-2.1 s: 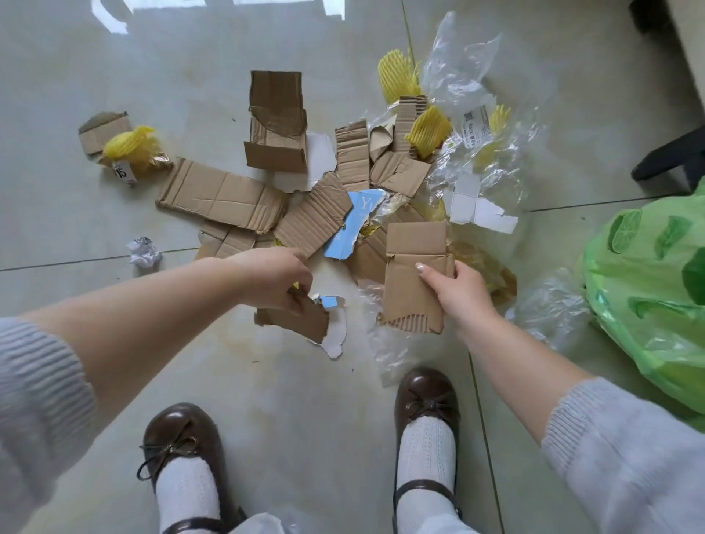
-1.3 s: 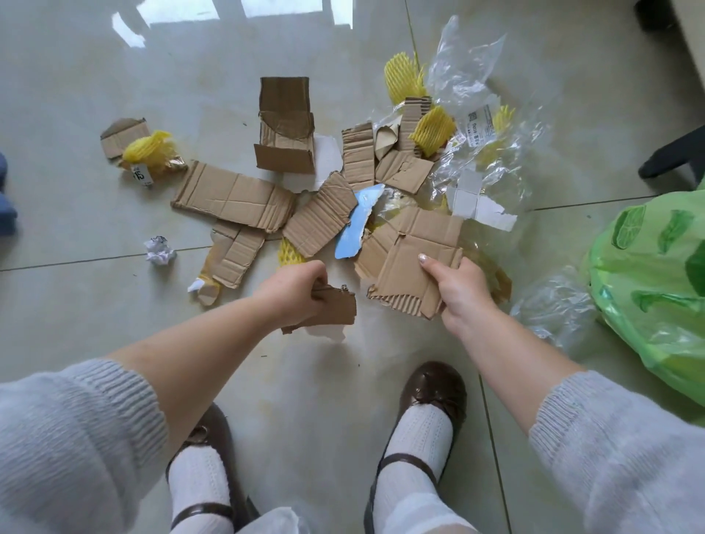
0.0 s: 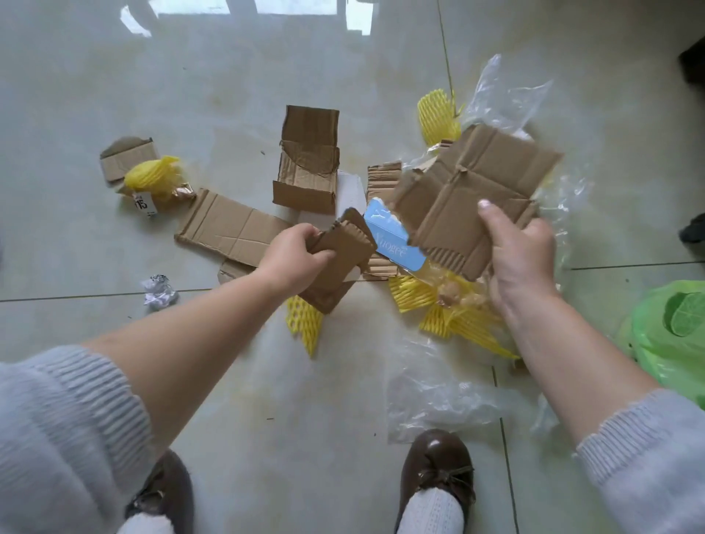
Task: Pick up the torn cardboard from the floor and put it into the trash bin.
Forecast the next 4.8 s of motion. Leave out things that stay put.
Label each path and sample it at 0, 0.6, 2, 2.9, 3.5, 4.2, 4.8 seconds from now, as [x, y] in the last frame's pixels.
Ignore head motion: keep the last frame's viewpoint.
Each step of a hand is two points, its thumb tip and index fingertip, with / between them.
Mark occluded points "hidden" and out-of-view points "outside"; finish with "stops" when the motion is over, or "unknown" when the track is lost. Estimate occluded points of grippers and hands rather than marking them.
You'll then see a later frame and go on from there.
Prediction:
stack of flat torn cardboard: [474, 200] [375, 237] [387, 219] [217, 241] [247, 207] outside hidden
bunch of ragged cardboard scraps: [337, 260] [250, 195] [229, 153] [17, 221] [1, 192] outside outside
left hand: [333, 249]/[323, 247] [244, 182]/[242, 182] [207, 140]/[207, 141] outside outside unknown
right hand: [477, 199]/[481, 204] [379, 229]/[385, 226] [392, 218]/[390, 210] [216, 227]/[220, 217] [252, 195]/[251, 182] outside unknown

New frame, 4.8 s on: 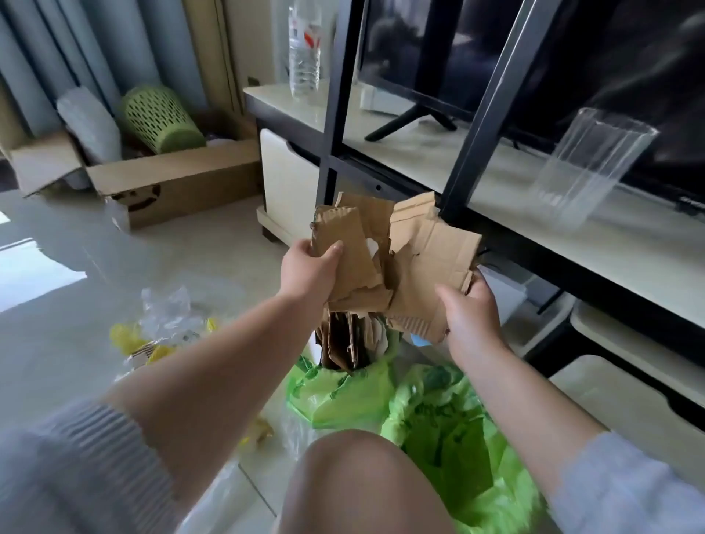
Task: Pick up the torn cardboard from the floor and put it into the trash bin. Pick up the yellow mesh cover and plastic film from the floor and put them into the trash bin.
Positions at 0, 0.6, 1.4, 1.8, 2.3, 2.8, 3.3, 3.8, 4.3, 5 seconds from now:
stack of flat torn cardboard: [432, 270] [360, 286] [364, 290] [358, 289] [354, 297] [358, 301] [358, 301] hidden hidden hidden
bunch of ragged cardboard scraps: [352, 253] [334, 293] [340, 290] [327, 293] [324, 297] [335, 300] [335, 300] hidden hidden hidden
creased cardboard strip with scraps: [97, 429] [97, 429] [97, 429] [97, 429] [97, 429] [97, 429] [97, 429] [97, 436] [107, 435] [140, 370]
corrugated cardboard strip with scraps: [144, 371] [144, 371] [144, 371] [144, 371] [144, 371] [144, 371] [144, 371] [144, 371] [140, 370] [172, 334]
left hand: [338, 239]/[330, 244] [342, 282]/[322, 279] [363, 290]/[329, 255] [352, 297]/[338, 286] [343, 300]/[303, 285] [180, 321]/[169, 315] outside [90, 432]/[70, 434] [114, 444]/[76, 442] [133, 374]/[119, 378]
right hand: [435, 288]/[438, 272] [365, 304]/[360, 293] [358, 305]/[353, 298] [354, 299]/[346, 291] [346, 307]/[354, 296] [242, 315]/[239, 294] [121, 405]/[123, 391] [136, 409]/[159, 387] [143, 398]/[162, 363] [170, 353]/[173, 360]

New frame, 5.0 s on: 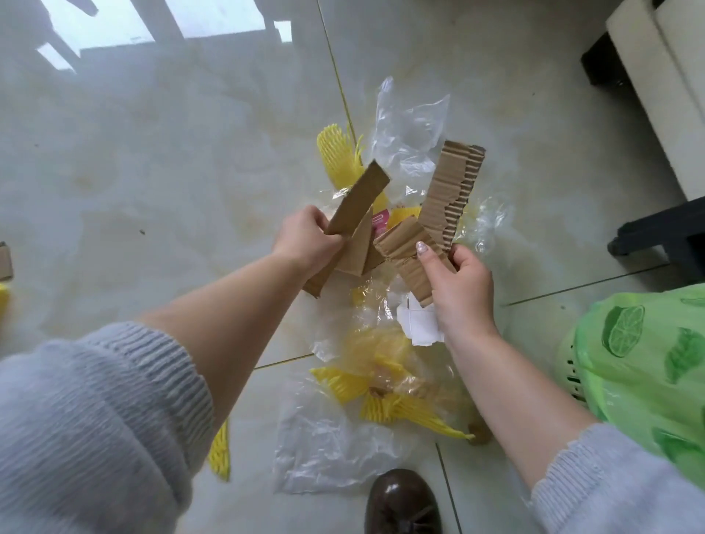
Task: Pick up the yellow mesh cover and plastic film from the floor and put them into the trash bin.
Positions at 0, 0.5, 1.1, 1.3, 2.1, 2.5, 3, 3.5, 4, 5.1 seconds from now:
creased cardboard strip with scraps: [348, 224] [320, 238] [240, 250] [195, 257] [41, 426] [147, 394] outside outside outside [252, 422]
corrugated cardboard strip with scraps: [441, 215] [457, 217] [336, 212] [320, 242] [173, 294] [176, 296] [100, 250] outside outside hidden
left hand: [344, 233]/[329, 232] [332, 254]/[309, 240] [264, 260]/[255, 245] [222, 263]/[213, 252] [80, 419]/[63, 421] [152, 394]/[129, 395] outside outside outside [368, 516]/[333, 385]
right hand: [420, 243]/[420, 256] [431, 243]/[433, 252] [336, 238]/[344, 237] [329, 259]/[341, 236] [185, 332]/[194, 303] [187, 328]/[189, 309] [99, 287]/[104, 283] outside outside outside

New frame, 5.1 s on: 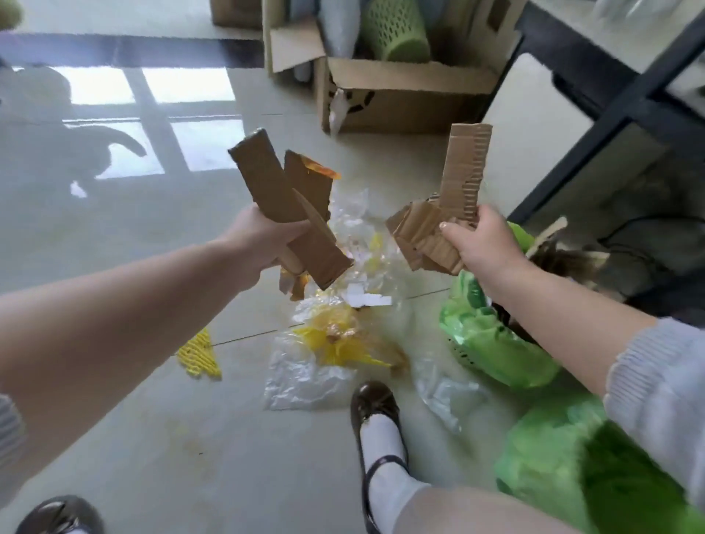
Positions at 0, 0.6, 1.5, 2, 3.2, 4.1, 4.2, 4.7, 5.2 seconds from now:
creased cardboard strip with scraps: [291, 209] [556, 213] [570, 236] [526, 237] [549, 238] hidden hidden hidden hidden
corrugated cardboard strip with scraps: [452, 200] outside [662, 297] [585, 278] [587, 267] hidden hidden hidden hidden
labelled plastic film with yellow mesh: [361, 259] [361, 259] [361, 259] [361, 259] [361, 259] [361, 259] [361, 259] [345, 266] [339, 273]
clear plastic film sheet: [303, 377] [303, 377] [303, 377] [303, 377] [303, 377] [303, 377] [303, 377] [320, 369] [288, 340]
left hand: [309, 222]/[304, 213] [554, 227]/[563, 214] [558, 230]/[564, 223] [552, 276]/[536, 264] [556, 283]/[550, 231] [308, 397]/[328, 361] [304, 397]/[337, 362] [309, 368]/[329, 357] [300, 333]/[278, 347]
right hand: [439, 222]/[444, 213] outside [653, 318]/[661, 301] [575, 315]/[583, 302] [582, 296]/[613, 270] [370, 365]/[359, 325] [365, 360]/[352, 321] [368, 336]/[357, 314] [390, 300]/[383, 301]

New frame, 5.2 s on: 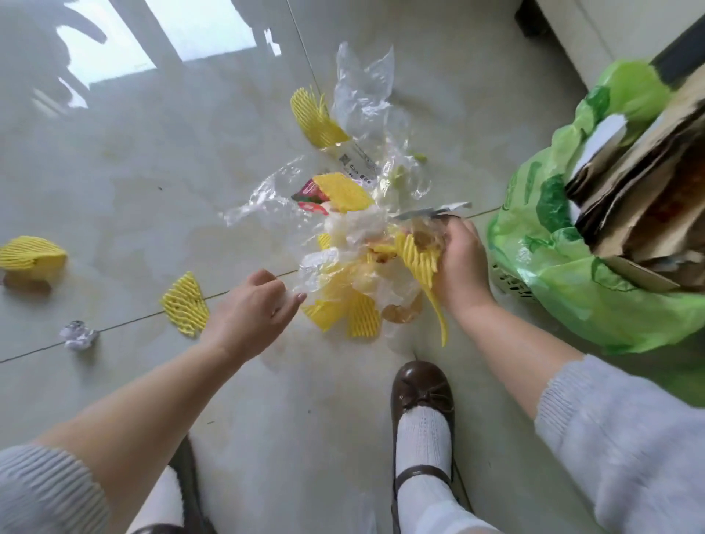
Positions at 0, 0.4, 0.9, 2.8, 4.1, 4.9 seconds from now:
labelled plastic film with yellow mesh: [355, 196] [366, 197] [625, 186] outside outside hidden
clear plastic film sheet: [289, 297] [225, 269] [102, 369] hidden hidden hidden
crumpled clear plastic film: [509, 344] [509, 344] [509, 344] [509, 344] [509, 344] [454, 359]
small wad of plastic film: hidden hidden hidden hidden [406, 502] [311, 373]
left hand: [302, 291]/[276, 309] [235, 281]/[267, 263] outside/[116, 258] outside [367, 511]/[382, 523] [305, 370]/[317, 363]
right hand: [430, 235]/[420, 236] [470, 170]/[487, 200] outside outside [509, 469]/[501, 434] [475, 349]/[485, 356]

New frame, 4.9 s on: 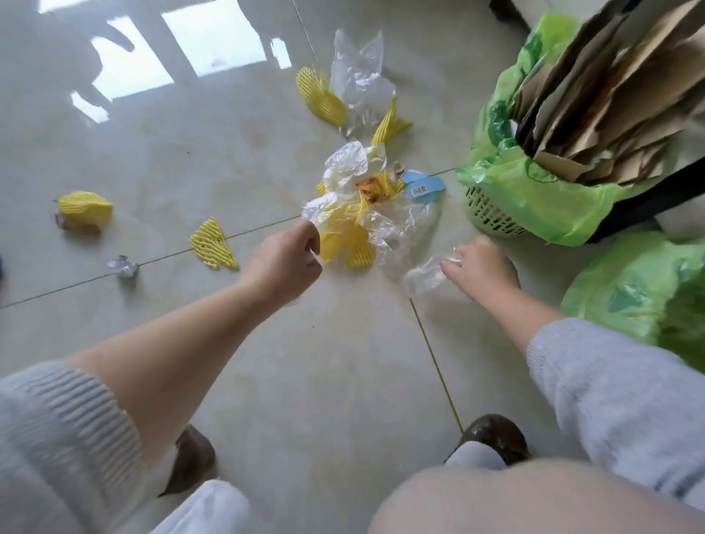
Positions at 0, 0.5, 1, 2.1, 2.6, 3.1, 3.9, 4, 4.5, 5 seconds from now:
crumpled clear plastic film: [432, 273] [424, 238] [391, 241] [422, 223] [371, 242] [385, 230] [411, 205] [414, 202] [410, 199] [367, 260]
small wad of plastic film: [311, 259] [250, 228] hidden [329, 182] [332, 195] [335, 209] [305, 201] [303, 197] [297, 199] [285, 195]
yellow mesh with orange wrapper: [374, 189] [374, 189] [374, 189] [374, 189] [374, 189] [377, 197] [333, 205] [327, 198] [313, 182] [316, 195]
yellow foam mesh cover: [346, 240] [346, 240] [346, 240] [346, 240] [346, 240] [346, 240] [346, 240] [346, 240] [346, 240] [325, 260]
left hand: [306, 257]/[315, 250] [238, 229]/[266, 207] [305, 215]/[337, 190] [314, 185]/[314, 183] [346, 239]/[355, 192] [342, 218]/[349, 197] [301, 204]/[310, 200] [302, 200]/[303, 192] [310, 208]/[299, 202] [283, 205]/[285, 198]
right hand: [448, 260]/[457, 268] [402, 249]/[420, 214] [400, 259]/[380, 216] [418, 223]/[425, 220] [376, 247]/[363, 197] [388, 241]/[385, 193] [413, 208]/[411, 186] [410, 202]/[419, 165] [404, 198]/[413, 176] [372, 257]/[362, 245]

